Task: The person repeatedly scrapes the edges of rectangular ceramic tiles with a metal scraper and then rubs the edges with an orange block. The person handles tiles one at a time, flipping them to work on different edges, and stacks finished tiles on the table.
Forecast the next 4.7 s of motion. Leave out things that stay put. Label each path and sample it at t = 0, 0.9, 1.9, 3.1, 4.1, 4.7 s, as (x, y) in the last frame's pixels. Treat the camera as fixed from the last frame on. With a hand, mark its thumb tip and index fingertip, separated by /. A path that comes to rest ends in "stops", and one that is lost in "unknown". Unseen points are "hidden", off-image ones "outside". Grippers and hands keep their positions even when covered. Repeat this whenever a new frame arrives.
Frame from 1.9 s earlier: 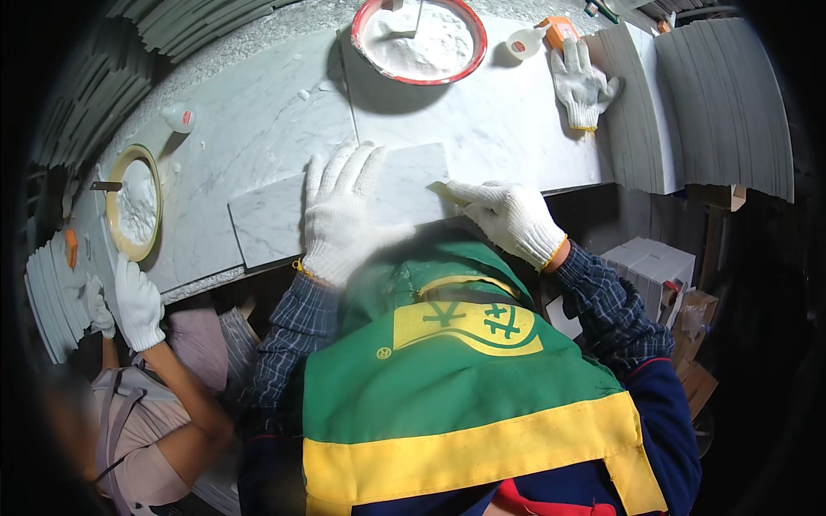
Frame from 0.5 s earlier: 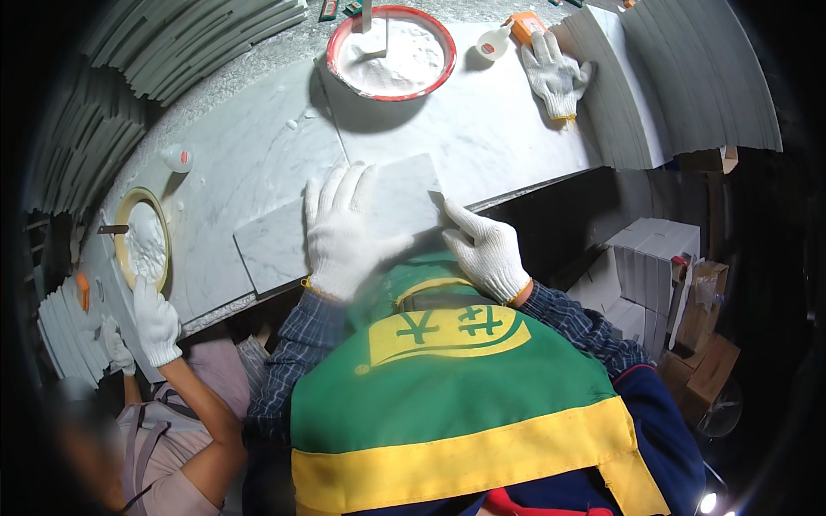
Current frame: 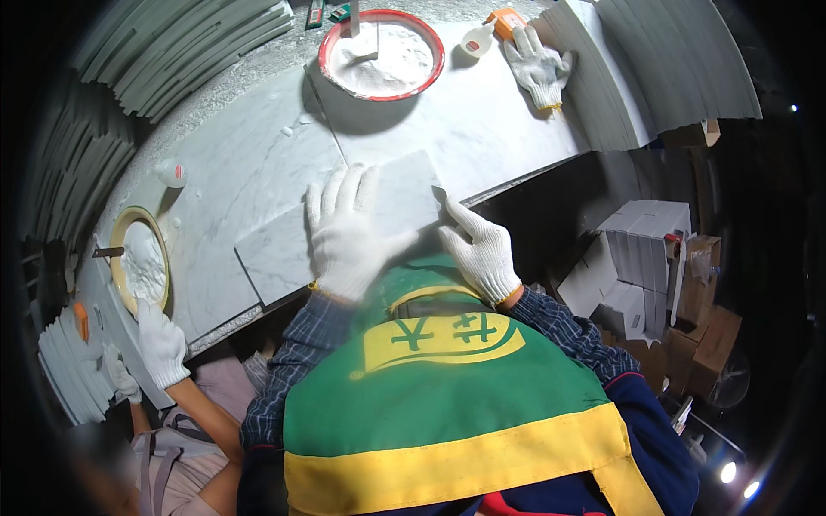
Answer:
rectangular marble-patterned tile: (339, 226) (340, 227) (339, 225) (338, 224) (339, 222) (373, 204)
flat metal scraper blade: (441, 197) (443, 202) (442, 198) (418, 190) (434, 70) (439, 70)
left hand: (411, 232)/(371, 170) (408, 234)/(374, 167) (412, 230)/(374, 170) (384, 240)/(349, 173) (371, 251)/(358, 178) (424, 217)/(392, 151)
right hand: (441, 233)/(449, 197) (441, 233)/(455, 201) (441, 229)/(450, 198) (445, 190)/(421, 182) (431, 68)/(433, 64) (490, 181)/(477, 151)

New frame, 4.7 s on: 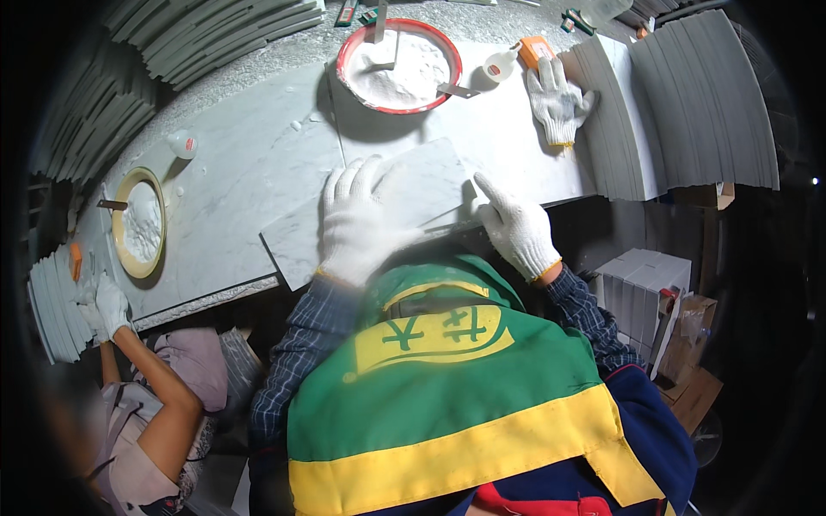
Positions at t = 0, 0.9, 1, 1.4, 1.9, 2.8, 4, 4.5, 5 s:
spare white knit glove: (558, 103) (558, 103) (558, 103) (558, 103) (558, 103) (558, 103) (587, 120) (452, 158) (456, 149)
right hand: (486, 209)/(479, 176) (476, 208)/(456, 180) (475, 199)/(452, 168) (479, 225)/(461, 205) (505, 218)/(487, 197) (533, 197)/(522, 180) (591, 141)/(597, 124) (460, 194)/(425, 147) (459, 177)/(455, 162)

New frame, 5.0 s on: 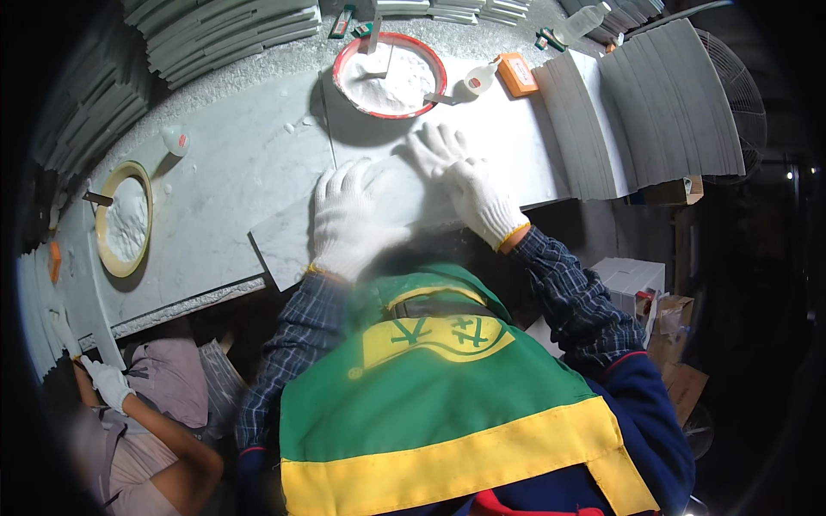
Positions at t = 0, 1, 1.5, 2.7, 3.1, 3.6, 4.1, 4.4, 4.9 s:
rectangular marble-patterned tile: (352, 217) (379, 216) (372, 218) (325, 175) (325, 177) (336, 175) stops
flat metal scraper blade: (440, 98) (440, 98) (440, 98) (441, 95) (421, 106) (426, 99) (405, 96) stops
spare white knit glove: (441, 154) (535, 132) stops
left hand: (401, 229)/(384, 167) (380, 257)/(376, 176) (389, 226)/(327, 173) (308, 146)/(308, 144) (310, 150)/(307, 145) (322, 149)/(319, 143) (324, 148)/(320, 145) (324, 147)/(319, 141) (318, 142)/(312, 135)
right hand: (444, 180)/(440, 166) (455, 241)/(443, 230) (388, 192)/(367, 180) (449, 100)/(447, 92) (446, 112)/(435, 103) (459, 107)/(447, 103) (439, 106)/(428, 95) stops

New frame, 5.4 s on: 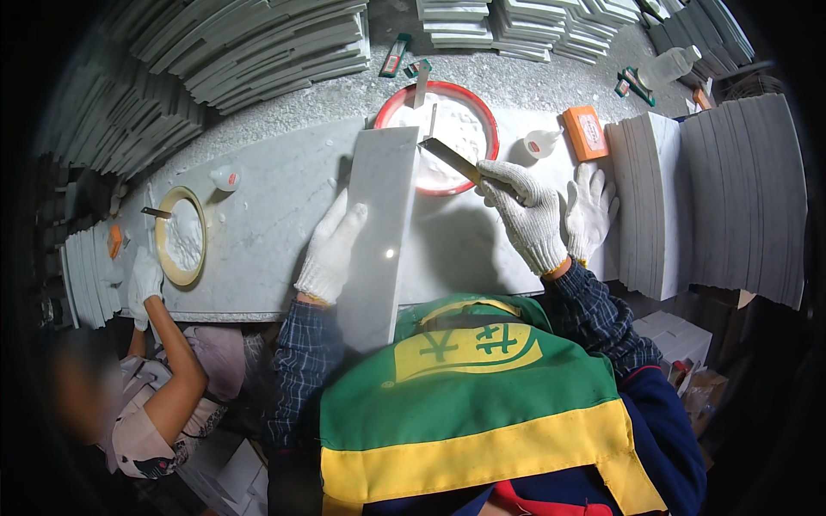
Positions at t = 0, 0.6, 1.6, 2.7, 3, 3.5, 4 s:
flat metal scraper blade: (452, 160) (475, 168) (454, 165) (475, 169) (482, 171) stops
small plastic glue bottle: (539, 143) (539, 143) (539, 143) (539, 143) (539, 143) (530, 181) (486, 175)
right hand: (483, 186)/(480, 165) (499, 182)/(493, 168) (482, 187)/(476, 171) (501, 173)/(503, 165) (542, 152)/(558, 140) (518, 200)/(527, 168) (489, 195)/(467, 164)

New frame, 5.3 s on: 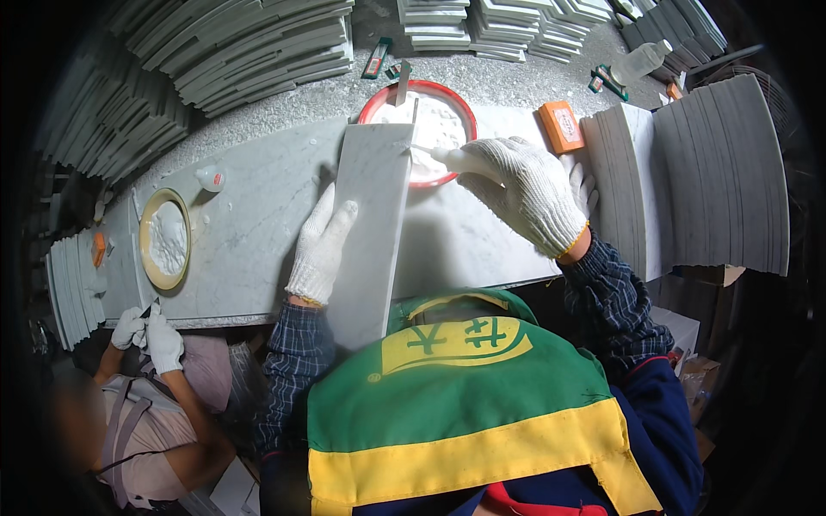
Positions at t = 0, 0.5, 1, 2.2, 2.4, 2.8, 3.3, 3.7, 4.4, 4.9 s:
rectangular marble-patterned tile: (368, 232) (368, 232) (368, 232) (367, 233) (359, 233) (340, 227) (321, 200) (333, 231) (344, 233) (351, 236)
small plastic glue bottle: (461, 160) (460, 160) (461, 156) (467, 155) (512, 145) (521, 144) (514, 142) (525, 146) stops
left hand: (350, 203)/(350, 179) (350, 204)/(348, 179) (350, 204)/(348, 179) (348, 203)/(346, 179) (342, 205)/(341, 181) (323, 199)/(309, 170) (316, 181)/(291, 146) (319, 196)/(319, 177) (325, 203)/(326, 180) (332, 204)/(330, 177)
right hand: (468, 179)/(443, 155) (468, 179)/(445, 154) (469, 175)/(444, 150) (470, 181)/(463, 151) (507, 161)/(511, 137) (516, 151)/(526, 137) (510, 164)/(527, 131) (514, 188)/(519, 159) (467, 158)/(461, 146) (472, 165)/(462, 153)

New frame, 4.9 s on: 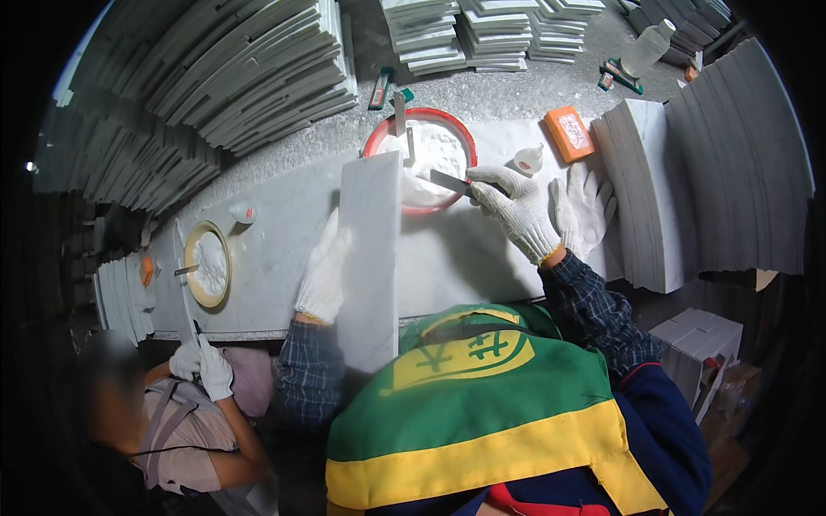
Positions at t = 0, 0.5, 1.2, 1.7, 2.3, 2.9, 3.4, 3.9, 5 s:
rectangular marble-patterned tile: (369, 259) (369, 263) (392, 282) (393, 288) (388, 287) (370, 235) (385, 284) (409, 280) (403, 281)
flat metal scraper blade: (452, 183) (453, 176) (445, 189) (447, 181) (443, 178) (471, 173) (541, 232) (540, 297) (469, 301)
left hand: (348, 232)/(348, 207) (346, 233)/(340, 204) (363, 256)/(355, 226) (365, 259)/(359, 231) (362, 258)/(359, 229) (348, 245)/(345, 197) (367, 256)/(376, 223) (424, 272)/(434, 227) (472, 321)/(469, 318)
right hand: (475, 185)/(468, 174) (476, 192)/(466, 178) (468, 195)/(461, 181) (471, 190)/(463, 175) (466, 191)/(461, 171) (492, 190)/(491, 172) (541, 263)/(553, 236) (539, 322)/(554, 296) (478, 336)/(480, 292)

